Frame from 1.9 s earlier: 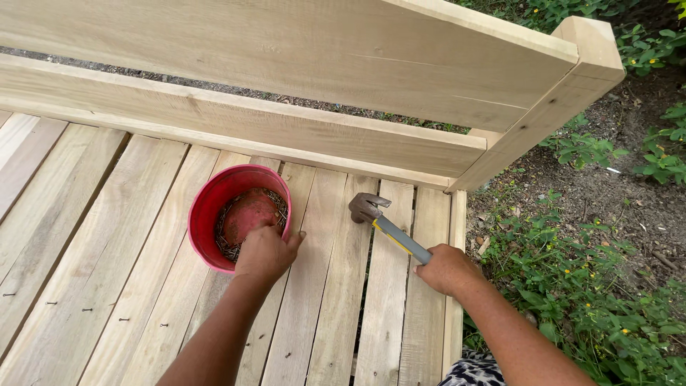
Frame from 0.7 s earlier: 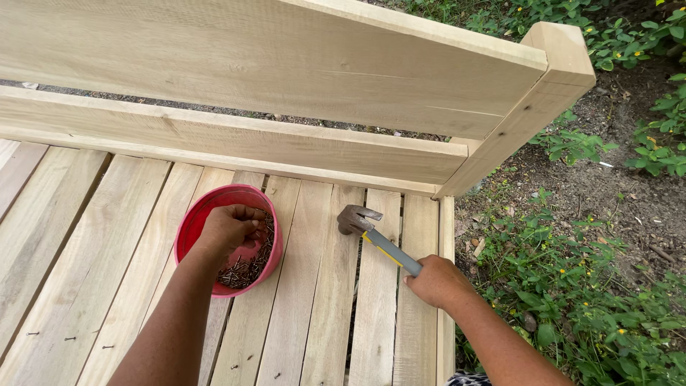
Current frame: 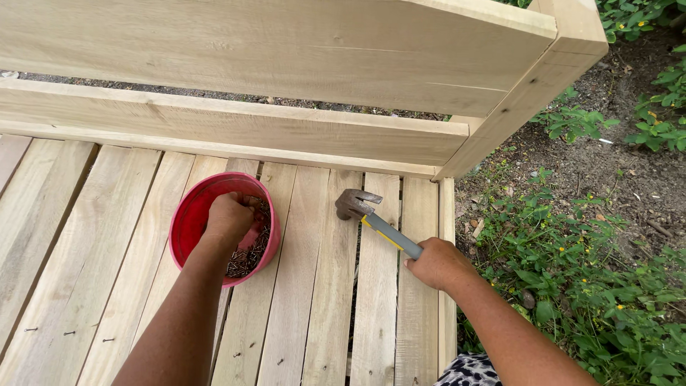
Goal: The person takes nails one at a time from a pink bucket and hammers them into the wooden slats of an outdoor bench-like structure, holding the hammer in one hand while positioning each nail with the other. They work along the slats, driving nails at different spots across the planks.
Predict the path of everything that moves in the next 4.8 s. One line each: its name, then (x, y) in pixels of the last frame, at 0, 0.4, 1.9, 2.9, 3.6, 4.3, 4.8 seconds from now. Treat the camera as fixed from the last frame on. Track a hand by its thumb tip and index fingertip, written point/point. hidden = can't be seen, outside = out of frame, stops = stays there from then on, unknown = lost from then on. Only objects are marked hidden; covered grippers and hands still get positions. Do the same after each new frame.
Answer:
claw hammer with gray and yellow handle: (386, 231) (382, 229) (459, 226) (473, 229) (459, 228) (454, 221) (456, 220)
small metal nail: (253, 207) (246, 201) (409, 181) (420, 183) stops
left hand: (252, 207)/(259, 206) (247, 204)/(246, 197) (405, 181)/(405, 179) (414, 190)/(414, 189) (415, 191)/(415, 191) (403, 219)/(406, 210) (404, 218)/(407, 210)
right hand: (407, 265)/(414, 261) (406, 264)/(413, 262) (462, 268)/(476, 264) (466, 262)/(476, 262) (457, 264)/(467, 262) (454, 258)/(466, 257) (455, 263)/(465, 269)

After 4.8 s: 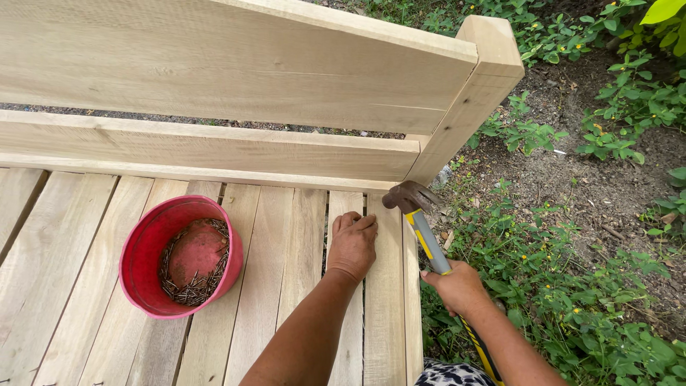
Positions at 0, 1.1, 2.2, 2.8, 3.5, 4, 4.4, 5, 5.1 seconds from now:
claw hammer with gray and yellow handle: (424, 234) (442, 231) (414, 231) (387, 224) (385, 227) (399, 228) (402, 233) stops
small metal nail: hidden hidden hidden (212, 226) (214, 228) (253, 195) (343, 200) stops
left hand: (373, 234)/(376, 227) (373, 233)/(377, 226) (229, 232)/(238, 220) (214, 222)/(217, 220) (210, 225)/(209, 221) (251, 197)/(250, 193) (342, 198)/(342, 196) stops
right hand: (425, 276)/(436, 282) (433, 264)/(443, 264) (419, 271)/(429, 266) (405, 266)/(415, 257) (401, 269)/(411, 264) (415, 270)/(427, 261) (416, 276)/(429, 271) stops

